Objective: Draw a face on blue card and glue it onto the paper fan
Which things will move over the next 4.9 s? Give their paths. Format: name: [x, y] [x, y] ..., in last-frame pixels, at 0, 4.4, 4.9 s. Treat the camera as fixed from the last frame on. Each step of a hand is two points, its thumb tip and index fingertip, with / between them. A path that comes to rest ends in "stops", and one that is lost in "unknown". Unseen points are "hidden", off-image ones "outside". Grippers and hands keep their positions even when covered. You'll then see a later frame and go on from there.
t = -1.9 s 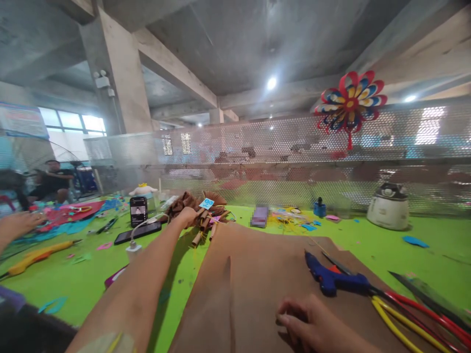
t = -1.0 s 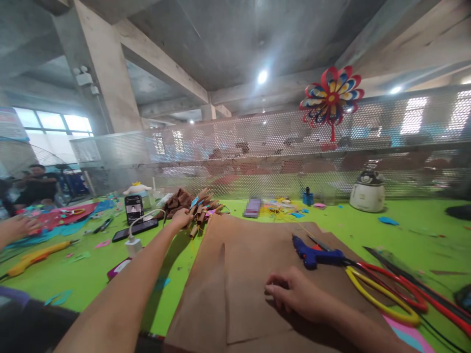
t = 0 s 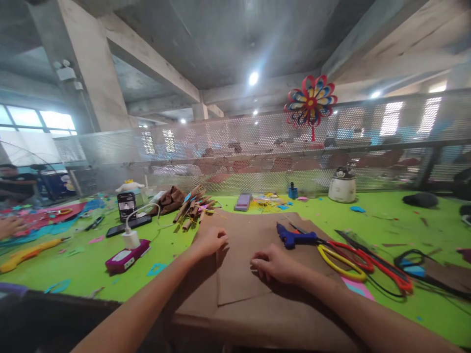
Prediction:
yellow-handled scissors: [335, 260] [341, 251] [343, 254]
red-handled scissors: [349, 254] [346, 240] [349, 242]
right hand: [254, 263]/[255, 274] [347, 250]/[334, 238] [349, 251]/[337, 241]

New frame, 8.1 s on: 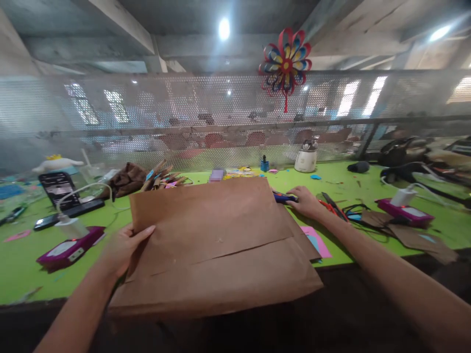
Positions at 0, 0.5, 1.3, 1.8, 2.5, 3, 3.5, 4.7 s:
brown paper sheet: [210, 224] [214, 221] [247, 242] [245, 239] [250, 241] [273, 237] [329, 239] [299, 229]
blue glue gun: [282, 198] [275, 206] [275, 206] [275, 206] hidden hidden hidden hidden
yellow-handled scissors: [292, 203] [318, 214] [318, 214] [318, 214] hidden hidden hidden hidden
left hand: [160, 228]/[156, 224] [165, 223]/[161, 216] [179, 240]/[177, 213] [180, 242]/[183, 235] [184, 240]/[184, 232] [202, 226]/[205, 219] [254, 220]/[262, 218] [236, 225]/[240, 219]
right hand: [288, 201]/[286, 196] [276, 207]/[279, 213] [317, 226]/[310, 216] [320, 229]/[315, 225] [329, 244]/[330, 232] [371, 260]/[374, 264] [440, 288]/[434, 282] [266, 285]/[264, 262]

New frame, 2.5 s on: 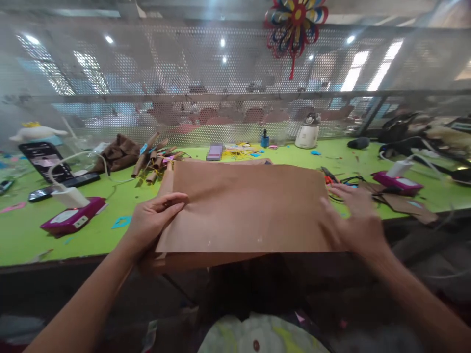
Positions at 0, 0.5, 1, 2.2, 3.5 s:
brown paper sheet: [250, 208] [273, 202] [326, 203] [298, 195] [273, 186]
left hand: [186, 206]/[185, 201] [204, 192]/[206, 185] [257, 184]/[266, 181] [236, 194]/[240, 189] [219, 183]/[221, 177]
right hand: [326, 207]/[327, 197] [360, 220]/[361, 224] [413, 240]/[409, 236] [265, 243]/[263, 225] [335, 219]/[332, 193]

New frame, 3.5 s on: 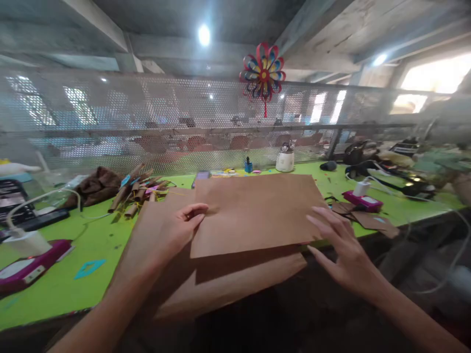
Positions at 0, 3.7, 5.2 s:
brown paper sheet: [258, 213] [206, 226] [208, 225]
left hand: [205, 214]/[208, 207] [146, 248]/[140, 256] [147, 250]/[143, 262]
right hand: [316, 243]/[308, 217] [267, 212]/[272, 218] [267, 213]/[275, 220]

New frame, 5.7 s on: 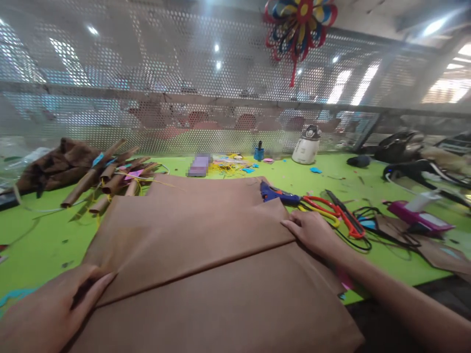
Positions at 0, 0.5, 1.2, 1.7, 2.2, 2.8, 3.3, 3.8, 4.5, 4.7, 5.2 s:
brown paper sheet: [199, 240] [206, 236] [212, 230] [214, 229] [208, 232] [210, 233] [209, 230] [208, 227] [212, 236] [209, 239] [206, 244]
right hand: [284, 220]/[294, 231] [286, 223]/[292, 230] [286, 227]/[294, 232] [287, 227]/[294, 232] [288, 222]/[294, 229] [286, 222]/[293, 228] [287, 224]/[293, 226] [287, 225]/[293, 222] [286, 231]/[288, 238] [279, 239]/[287, 242] [241, 286]/[231, 273]

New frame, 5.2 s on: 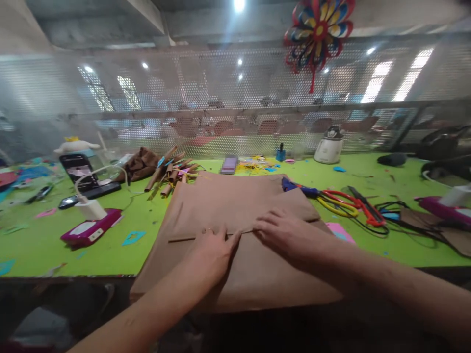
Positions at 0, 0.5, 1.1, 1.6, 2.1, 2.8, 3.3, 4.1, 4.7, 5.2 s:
brown paper sheet: [239, 214] [237, 211] [236, 210] [242, 214] [244, 213] [240, 214] [240, 209] [236, 213] [235, 214] [229, 214]
left hand: [223, 245]/[241, 231] [219, 243]/[239, 230] [217, 241]/[238, 229] [202, 247]/[216, 234] [163, 258]/[181, 243] [159, 254]/[177, 241] [216, 225]/[215, 231] [256, 206]/[252, 196] stops
right hand: [265, 240]/[257, 235] [248, 257]/[244, 236] [301, 241]/[299, 224] [313, 238]/[312, 224] [314, 240]/[313, 226] [313, 238]/[314, 225] [313, 233]/[311, 223] [326, 187]/[324, 192] [360, 180]/[357, 186] [358, 205]/[363, 201]

